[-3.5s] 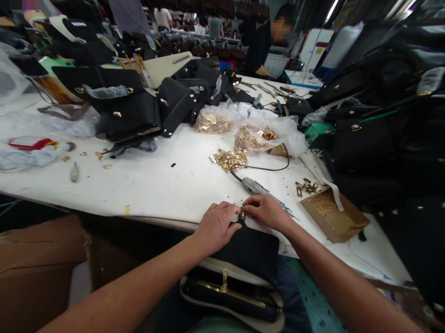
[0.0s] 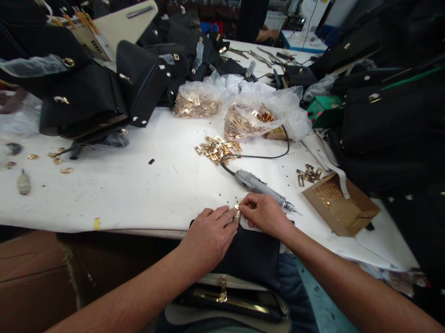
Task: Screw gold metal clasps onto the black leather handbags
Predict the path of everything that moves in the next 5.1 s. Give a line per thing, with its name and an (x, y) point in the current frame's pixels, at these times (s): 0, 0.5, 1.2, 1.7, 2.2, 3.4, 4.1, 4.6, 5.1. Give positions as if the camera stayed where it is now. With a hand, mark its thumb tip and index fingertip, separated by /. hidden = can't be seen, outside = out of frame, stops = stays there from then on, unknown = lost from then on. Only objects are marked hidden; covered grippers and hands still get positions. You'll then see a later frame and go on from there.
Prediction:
black leather handbag: (235, 277) (241, 264) (242, 256) (246, 249) (242, 265) (232, 284) (232, 284) (233, 282) (230, 280)
gray electric screwdriver: (262, 189) (256, 188) (361, 138) (319, 135) (312, 152) (271, 197) (273, 197) (287, 187) (271, 179)
right hand: (242, 208)/(241, 213) (259, 197)/(258, 185) (330, 131)/(328, 140) (307, 123)/(306, 132) (291, 141)/(294, 152) (255, 179)/(261, 188) (255, 180)/(261, 188) (266, 172)/(272, 178) (249, 171)/(256, 177)

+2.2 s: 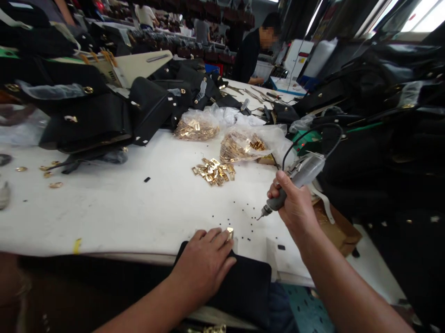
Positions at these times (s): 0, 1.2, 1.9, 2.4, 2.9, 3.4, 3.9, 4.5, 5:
black leather handbag: (233, 298) (222, 322) (222, 322) (223, 321) (220, 318) (222, 320) (229, 309) (229, 306) (225, 312)
gray electric screwdriver: (295, 182) (268, 213) (269, 213) (280, 206) (268, 201) (248, 201) (245, 201) (294, 188) (296, 197)
right hand: (279, 171)/(282, 180) (248, 204)/(254, 212) (248, 205)/(254, 212) (258, 197)/(264, 203) (243, 196)/(249, 201) (223, 207)/(228, 215) (223, 208)/(231, 212) (285, 174)/(283, 185) (282, 185)/(280, 196)

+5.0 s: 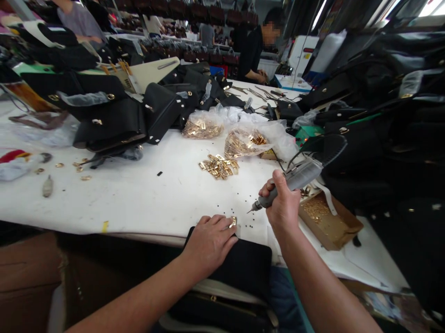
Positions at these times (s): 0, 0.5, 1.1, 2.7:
gray electric screwdriver: (291, 183) (271, 199) (273, 201) hidden
left hand: (235, 239)/(238, 231) (237, 240)/(238, 233) (237, 239)/(239, 232) (238, 243)/(235, 223)
right hand: (277, 172)/(276, 183) (254, 189)/(256, 205) (254, 192)/(256, 207) unknown

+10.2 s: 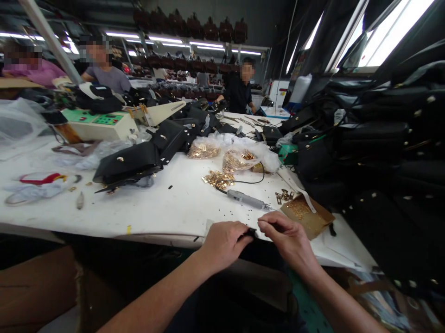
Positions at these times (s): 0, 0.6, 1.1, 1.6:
black leather handbag: (240, 289) (226, 266) (224, 247) (219, 249)
left hand: (249, 237)/(245, 241) (231, 235)/(223, 241) (223, 238)/(219, 241) (219, 218)/(222, 223)
right hand: (261, 223)/(260, 227) (282, 226)/(282, 227) (213, 179)/(210, 178) (212, 179)/(213, 183)

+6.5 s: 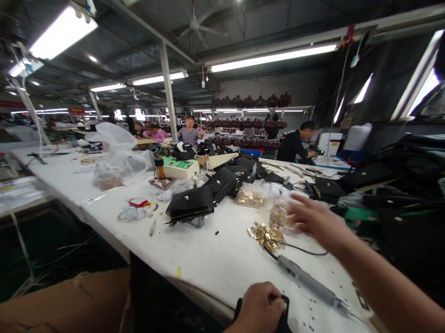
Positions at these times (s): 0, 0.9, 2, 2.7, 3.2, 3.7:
black leather handbag: (268, 324) outside outside outside outside outside
left hand: (279, 305)/(284, 307) (286, 299)/(288, 305) (266, 272)/(264, 252) (280, 304)/(280, 302) (278, 311)/(282, 317) (275, 310)/(279, 313)
right hand: (279, 200)/(276, 193) (293, 318)/(292, 326) (285, 312)/(291, 331) (285, 313)/(291, 332) (284, 315)/(289, 331) (285, 311)/(289, 316)

